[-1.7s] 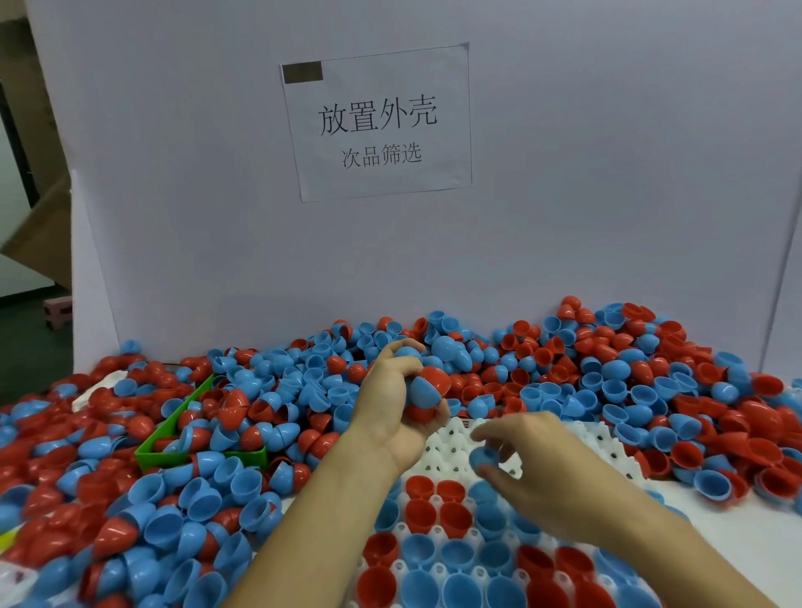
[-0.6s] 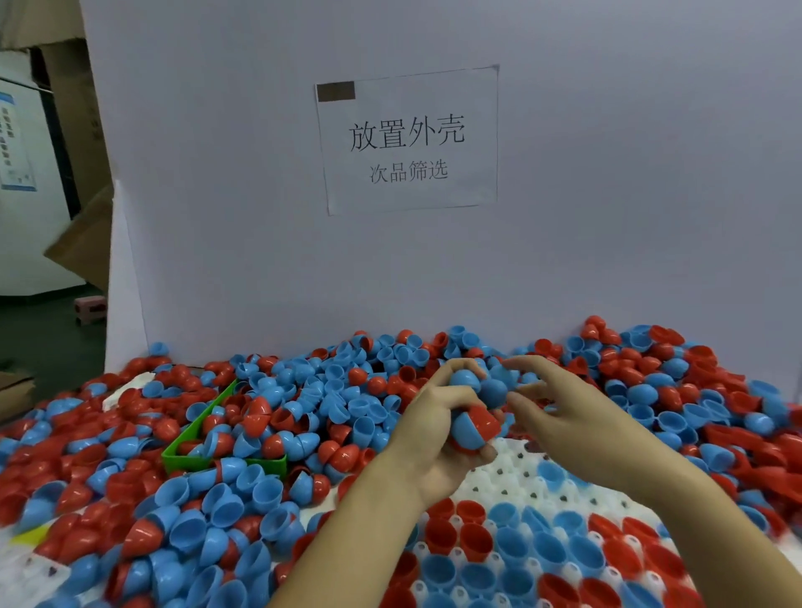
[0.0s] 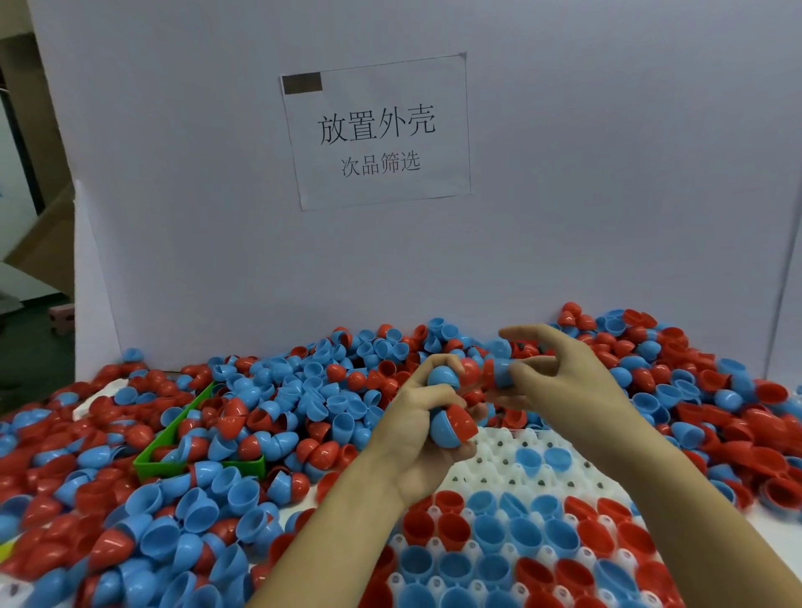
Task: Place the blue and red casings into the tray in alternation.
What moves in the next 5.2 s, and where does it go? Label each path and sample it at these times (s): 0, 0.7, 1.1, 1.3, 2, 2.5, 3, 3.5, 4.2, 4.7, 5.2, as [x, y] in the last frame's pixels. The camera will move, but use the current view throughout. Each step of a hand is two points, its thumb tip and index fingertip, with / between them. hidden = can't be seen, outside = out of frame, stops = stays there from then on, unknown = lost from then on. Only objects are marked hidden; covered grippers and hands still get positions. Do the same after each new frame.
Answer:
handful of blue and red casings: [450, 415] [440, 409] [432, 408] [440, 412] [447, 418] [446, 416] [436, 417] [441, 418] [437, 412] [441, 410] [446, 411]
red hinged casing: [480, 374] [480, 352] [493, 351] [482, 363] [484, 366] [487, 388] [561, 372] [624, 474] stops
blue hinged casing: [501, 372] [489, 389] [497, 389] [488, 399] [482, 401] stops
blue hinged casing: [543, 459] [543, 459] [543, 459] [543, 459] [543, 459] [543, 459] [543, 459] [543, 459] [535, 461] [598, 454] [591, 472]
left hand: [473, 407]/[472, 374] [457, 399]/[459, 371] [448, 399]/[447, 371] [468, 395]/[459, 373] [477, 383]/[465, 384] [461, 409]/[463, 385] [447, 404]/[449, 386] [450, 407]/[455, 388] [443, 399]/[449, 378] [449, 397]/[453, 376] [453, 397]/[459, 379]
right hand: [506, 367]/[493, 333] [488, 346]/[468, 366] [506, 336]/[487, 366] [493, 346]/[478, 382] [483, 369]/[473, 388] [485, 395]/[488, 374] [561, 359]/[551, 352] [634, 471]/[609, 472] [537, 451]/[549, 442] [593, 447]/[584, 443] [571, 423]/[556, 414]

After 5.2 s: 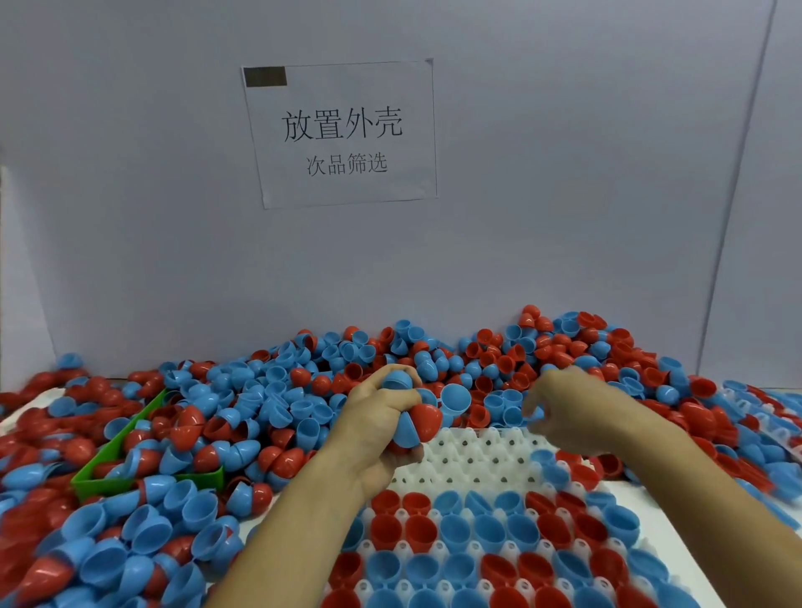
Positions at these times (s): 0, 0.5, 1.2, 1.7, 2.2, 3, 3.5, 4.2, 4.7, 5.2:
handful of blue and red casings: [414, 414] [430, 422] [423, 415] [413, 409] [431, 420] [408, 404] [407, 402] [400, 397] [407, 405] [394, 406]
blue hinged casing: hidden [443, 395] [470, 379] [456, 388] [474, 399] [524, 468] stops
red hinged casing: hidden hidden hidden hidden hidden [421, 411] [419, 407] [415, 390] [426, 409] [478, 372]
left hand: [421, 400]/[427, 382] [443, 407]/[454, 389] [453, 383]/[439, 384] [443, 372]/[425, 380] [459, 386]/[444, 386] [433, 374]/[423, 372] [427, 358]/[423, 363] [407, 340]/[408, 347] [438, 350]/[441, 367] [421, 349]/[420, 366]
right hand: [532, 421]/[518, 413] [438, 391]/[466, 427] [470, 378]/[458, 370] [480, 380]/[440, 370] [466, 390]/[470, 368] [536, 461]/[504, 447] [453, 362]/[443, 376] [419, 383]/[419, 392] [410, 402]/[402, 401] [459, 369]/[465, 378]

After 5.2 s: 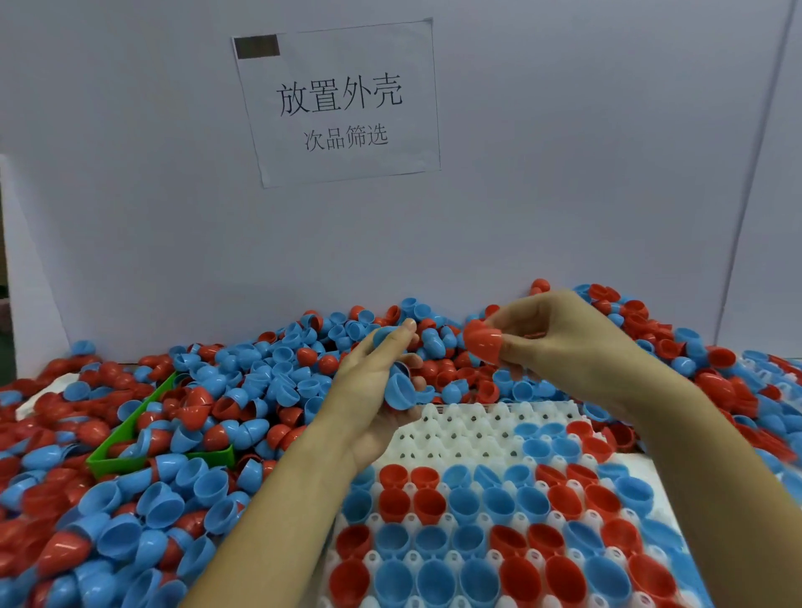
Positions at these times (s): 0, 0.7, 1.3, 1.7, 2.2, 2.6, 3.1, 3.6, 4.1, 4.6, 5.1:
handful of blue and red casings: [399, 380] [393, 374] [398, 370] [385, 378] [406, 387] [390, 382] [381, 370] [408, 374] [385, 387] [402, 361] hidden
red hinged casing: [484, 342] [506, 445] stops
blue hinged casing: [401, 390] [396, 383] [402, 381] [426, 361] [428, 364] [463, 385] [478, 446] stops
blue hinged casing: hidden hidden hidden hidden hidden hidden [378, 353] [415, 352] [447, 369] [450, 437] [450, 440]
red hinged casing: hidden hidden hidden hidden hidden hidden [384, 399] [401, 399] [386, 387] [402, 361] [425, 364]
left hand: [425, 321]/[424, 339] [419, 316]/[416, 331] [416, 304]/[426, 337] [408, 327]/[411, 352] [432, 338]/[438, 350] [409, 328]/[406, 354] [384, 314]/[402, 352] [414, 322]/[439, 341] [382, 341]/[407, 351] [400, 368]/[414, 321] [441, 345]/[430, 330]
right hand: [465, 341]/[471, 350] [525, 434]/[526, 446] [399, 380]/[392, 379] [440, 354]/[414, 354] [455, 348]/[413, 357] [470, 373]/[449, 349] [495, 431]/[452, 414] [434, 340]/[424, 324] [445, 358]/[442, 351] [458, 432]/[448, 428] [430, 351]/[440, 383]

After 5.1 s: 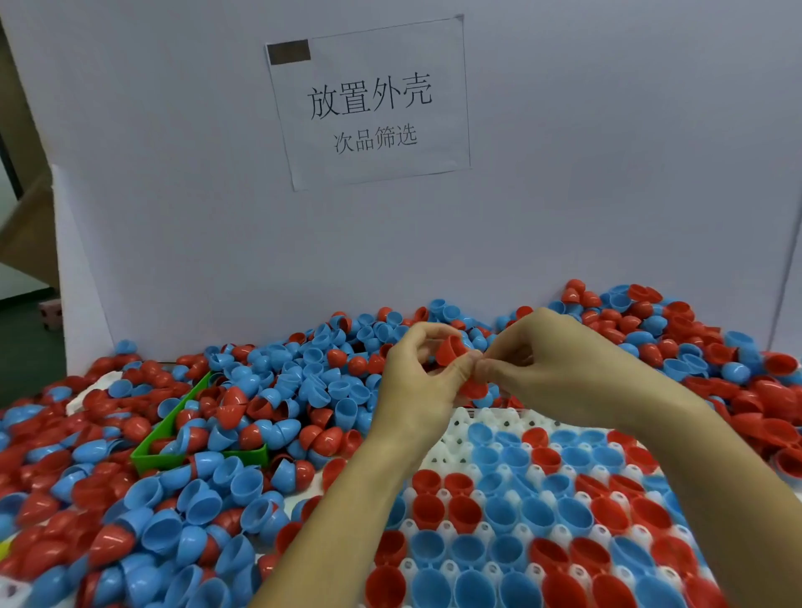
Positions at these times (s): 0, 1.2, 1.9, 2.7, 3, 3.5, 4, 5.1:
red hinged casing: [460, 367] [490, 383] [456, 461] [454, 449] stops
cluster of blue and red casings: hidden hidden hidden hidden [452, 325] [450, 328] [455, 323] [370, 299]
left hand: [476, 349]/[464, 332] [492, 348]/[485, 350] [378, 327]/[389, 336] [483, 380]/[482, 341] [478, 368]/[466, 308] [471, 369]/[464, 331] [470, 353]/[462, 328] [394, 334]/[385, 310]
right hand: [466, 355]/[476, 387] [488, 376]/[481, 384] [465, 435]/[477, 448] [675, 423]/[657, 418] [688, 415]/[674, 412] [676, 415]/[662, 413] [682, 415]/[668, 413] [671, 404]/[648, 406]

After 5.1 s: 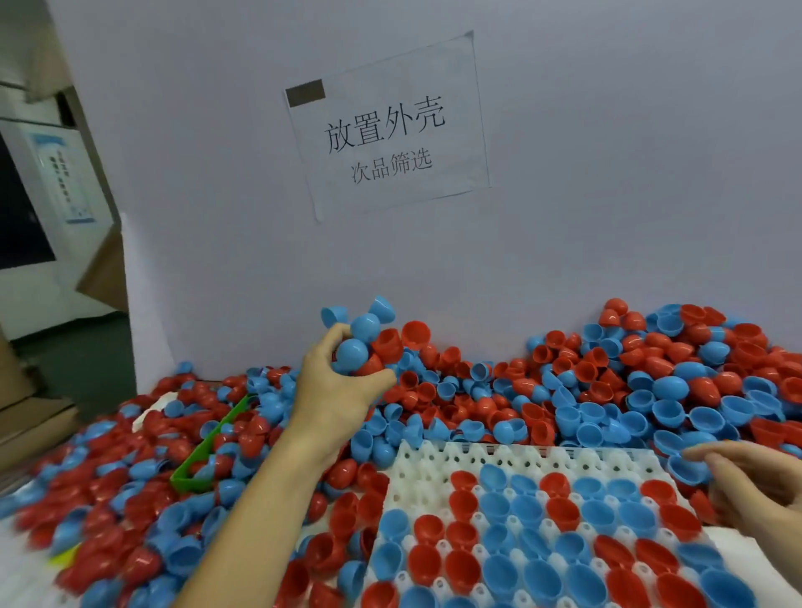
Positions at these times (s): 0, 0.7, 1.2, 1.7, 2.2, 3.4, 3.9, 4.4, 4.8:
cluster of blue and red casings: [368, 340] [420, 358] [452, 366] [403, 352] [352, 332] [377, 349] [383, 346] [388, 347] [401, 358]
red hinged casing: [415, 338] [476, 381] [482, 401] [486, 398] [440, 458] [422, 493] stops
blue hinged casing: [335, 317] [385, 318] [428, 314] [368, 316] [316, 307] [349, 308] [356, 306] [359, 310] [381, 307]
left hand: [393, 375]/[382, 352] [441, 402]/[427, 364] [481, 416]/[465, 376] [422, 395]/[408, 359] [379, 370]/[359, 342] [394, 391]/[383, 357] [406, 388]/[393, 349] [415, 382]/[401, 353] [424, 398]/[409, 361]
right hand: [717, 459]/[693, 456] [484, 362]/[485, 388] [491, 381]/[492, 414] [500, 376]/[495, 384] [439, 440]/[442, 458] [452, 369]/[439, 385] [451, 344]/[443, 344] [374, 349]/[406, 319] [416, 326]/[433, 305]

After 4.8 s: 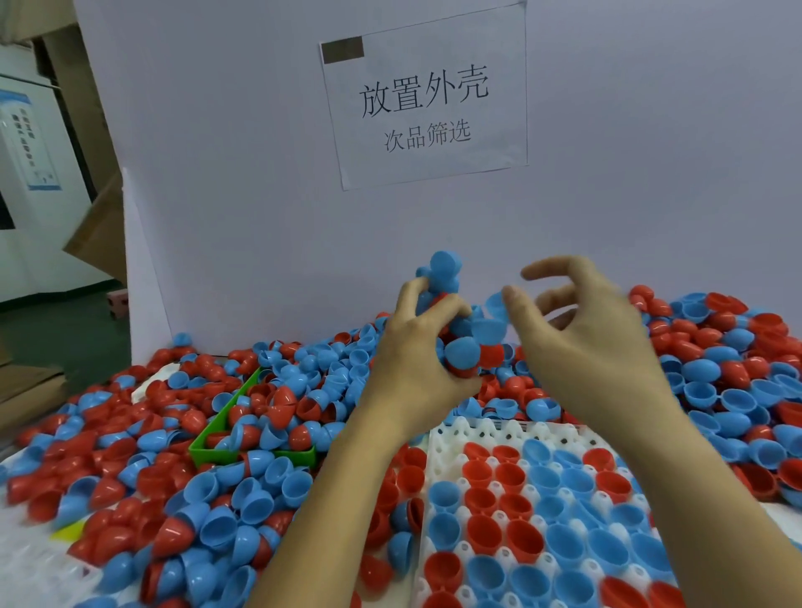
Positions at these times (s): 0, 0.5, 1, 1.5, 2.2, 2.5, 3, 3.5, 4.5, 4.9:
cluster of blue and red casings: [464, 323] [541, 370] [540, 359] [539, 359] [480, 337] [398, 289] [394, 290] [394, 295] [413, 301] [426, 312]
blue hinged casing: [444, 270] [542, 310] [546, 302] [539, 301] [574, 320] [518, 378] [453, 341] [440, 355] [450, 444] [447, 458]
left hand: [484, 367]/[473, 327] [523, 427]/[554, 360] [536, 413]/[546, 346] [539, 417]/[550, 352] [492, 388]/[488, 341] [425, 324]/[408, 290] [423, 318]/[398, 297] [426, 318]/[398, 299] [440, 329]/[417, 312] [449, 342]/[430, 322]
right hand: [502, 284]/[515, 265] [555, 294]/[548, 280] [566, 281]/[568, 282] [559, 288]/[563, 283] [581, 330]/[589, 300] [534, 387]/[525, 364] [458, 344]/[460, 342] [442, 352]/[439, 341] [453, 442]/[460, 435] [447, 449]/[439, 425]

